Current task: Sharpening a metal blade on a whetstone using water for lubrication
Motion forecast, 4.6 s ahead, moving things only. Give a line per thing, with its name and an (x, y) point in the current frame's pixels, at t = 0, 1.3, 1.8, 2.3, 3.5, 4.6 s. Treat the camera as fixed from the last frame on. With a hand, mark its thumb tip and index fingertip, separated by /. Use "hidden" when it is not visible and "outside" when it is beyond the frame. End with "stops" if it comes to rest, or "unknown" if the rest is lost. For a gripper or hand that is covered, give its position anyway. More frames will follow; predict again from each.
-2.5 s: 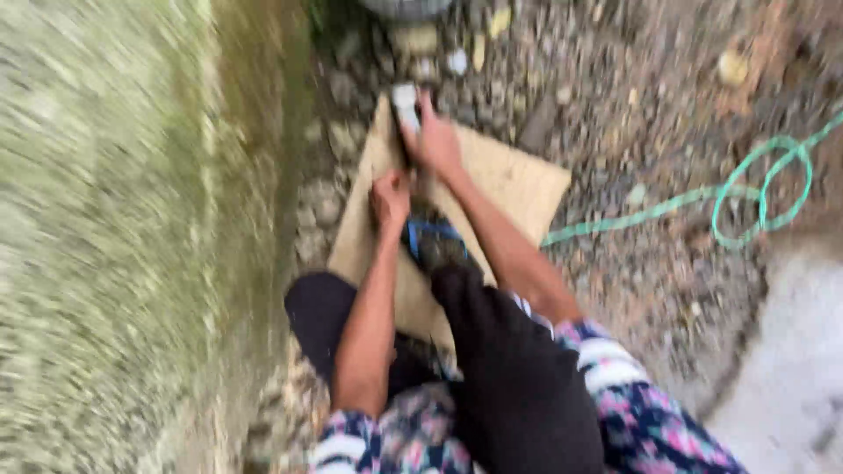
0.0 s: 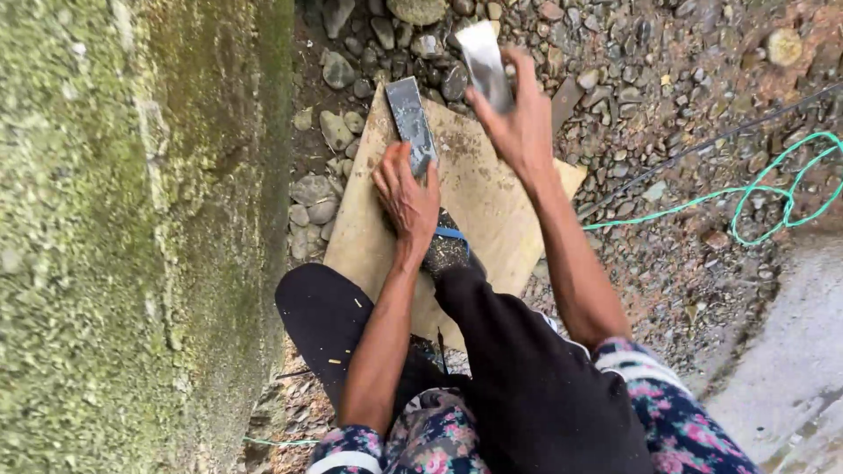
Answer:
flat metal blade: (489, 74) (502, 171) (527, 183) (510, 193) (448, 140) (437, 163)
right hand: (463, 86)/(498, 47) (486, 179)/(508, 141) (513, 184)/(534, 152) (491, 193)/(516, 160) (428, 153)/(452, 115) (425, 153)/(440, 124)

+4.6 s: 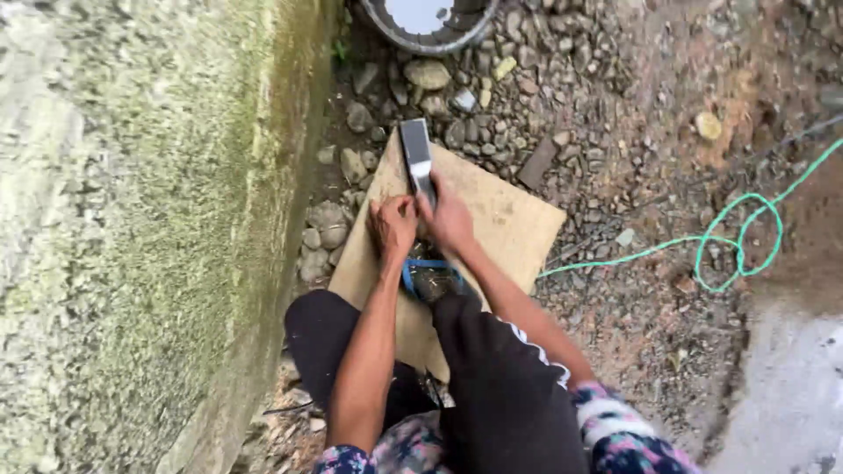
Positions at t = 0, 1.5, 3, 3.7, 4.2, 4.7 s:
flat metal blade: (427, 190) (420, 172) (422, 179) (403, 98) (418, 156) (423, 166)
right hand: (416, 179)/(429, 157) (414, 178)/(425, 150) (412, 178)/(425, 152) (404, 122)/(423, 91) (427, 159)/(423, 132) (423, 177)/(423, 146)

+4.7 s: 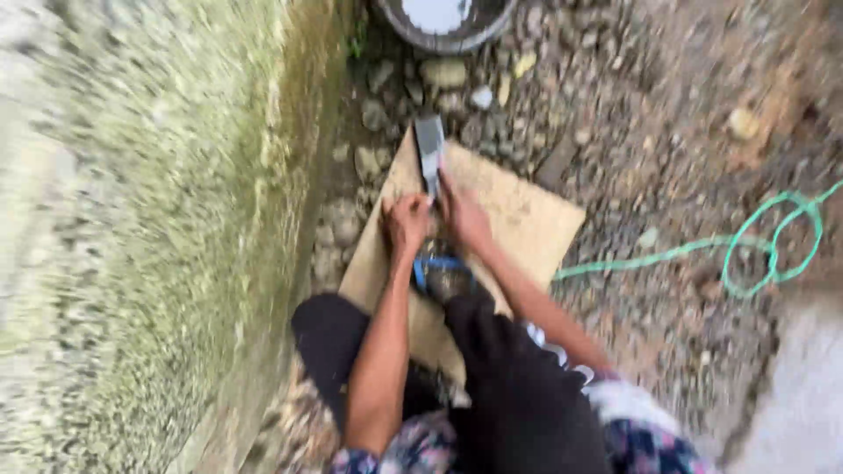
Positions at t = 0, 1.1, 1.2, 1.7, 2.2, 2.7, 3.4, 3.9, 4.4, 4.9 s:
flat metal blade: (435, 184) (435, 172) (437, 206) (435, 160) (462, 131) (435, 170) (440, 194) (426, 156) (431, 188) (430, 192)
right hand: (435, 194)/(436, 164) (433, 179)/(438, 151) (437, 203)/(440, 180) (434, 177)/(438, 151) (460, 139)/(462, 114) (425, 178)/(440, 152) (430, 194)/(441, 167) (421, 168)/(433, 142) (424, 196)/(436, 164) (421, 193)/(433, 161)

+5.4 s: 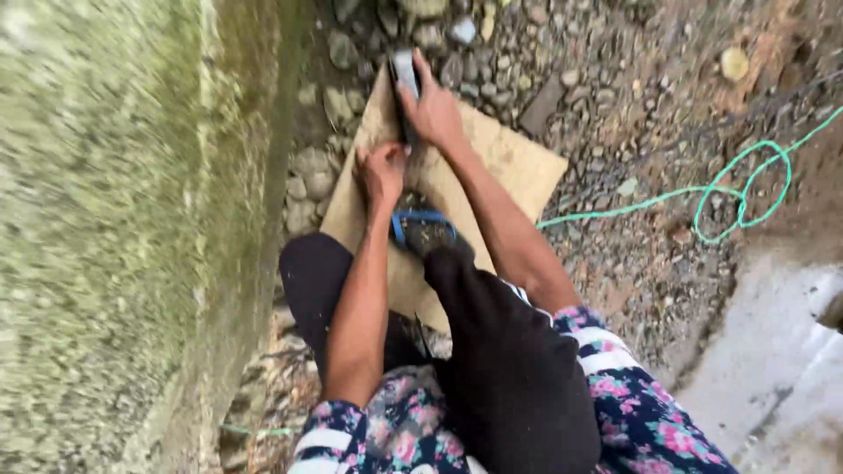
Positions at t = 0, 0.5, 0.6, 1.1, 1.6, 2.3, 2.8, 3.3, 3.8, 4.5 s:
flat metal blade: (408, 82) (417, 151) (406, 90) (418, 163) (406, 83) (577, 141) (528, 147) (477, 164) (466, 141) (417, 118)
gray rectangular whetstone: (403, 101) (403, 101) (403, 101) (403, 101) (403, 101) (437, 83) (418, 77) (419, 108) stops
left hand: (404, 139)/(404, 145) (399, 136)/(398, 141) (398, 150)/(398, 153) (396, 138)/(400, 146) (396, 144)/(399, 148) (369, 88)/(418, 68) (416, 110)/(381, 82) unknown
right hand: (404, 100)/(416, 57) (411, 145)/(420, 107) (400, 111)/(413, 72) (413, 147)/(423, 117) (401, 99)/(415, 68) (575, 129)/(571, 121) (517, 142)/(526, 136) (464, 181)/(480, 148) (449, 157)/(471, 122) (404, 126)/(430, 88)

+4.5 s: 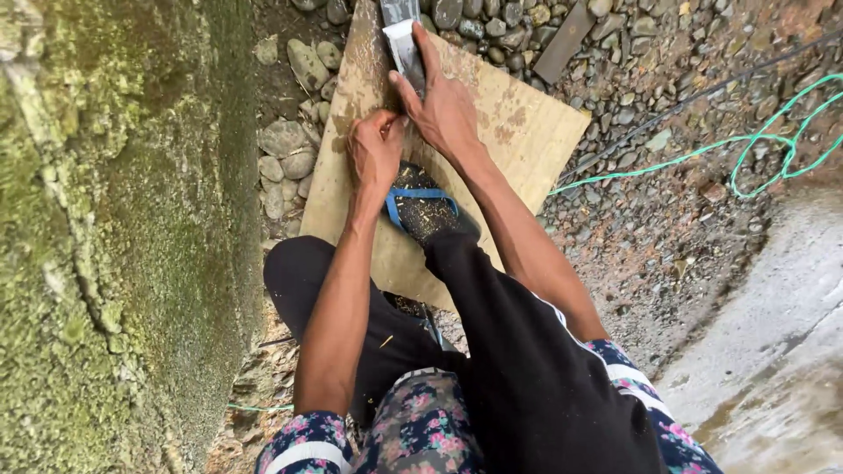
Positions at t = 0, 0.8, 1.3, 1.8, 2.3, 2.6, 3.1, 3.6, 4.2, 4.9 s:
flat metal blade: (408, 62) (421, 98) (408, 40) (416, 71) (426, 99) outside (474, 80) (481, 77) (421, 32) (416, 32)
left hand: (406, 118)/(407, 125) (403, 99)/(401, 118) (410, 117)/(406, 130) (405, 104)/(405, 111) (352, 109)/(349, 115) (352, 120)/(353, 105) (432, 114)/(430, 83) (437, 107)/(426, 83) (326, 98)/(303, 72) (324, 100)/(310, 88)
right hand: (393, 74)/(422, 22) (416, 119)/(424, 81) (400, 44)/outside (403, 91)/(418, 47) (424, 116)/(436, 76) (398, 14)/outside (492, 124)/(437, 18) (500, 123)/(444, 15) (407, 43)/outside (410, 53)/(426, 11)

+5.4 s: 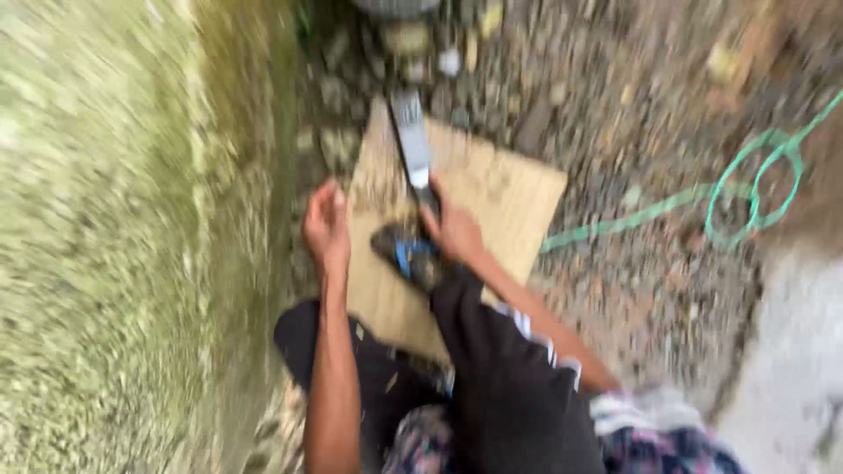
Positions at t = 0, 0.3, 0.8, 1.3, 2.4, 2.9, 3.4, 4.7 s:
flat metal blade: (425, 196) (439, 41) (420, 152) (405, 102) (422, 126) (421, 150) (413, 133) (413, 117)
gray rectangular whetstone: (411, 137) (411, 137) (411, 137) (411, 137) (409, 126) (409, 105) stops
left hand: (337, 167)/(327, 156) (338, 174)/(334, 162) (318, 174)/(316, 165) (335, 170)/(327, 158) (431, 162)/(403, 148) (357, 185)/(340, 176) (355, 173)/(343, 164) (345, 169)/(340, 155)
right hand: (412, 133)/(423, 98) (421, 58)/(450, 8) (419, 153)/(418, 127) (408, 109)/(408, 77) (430, 132)/(425, 100) (414, 167)/(424, 133) (400, 148)/(410, 106) (403, 130)/(415, 91)

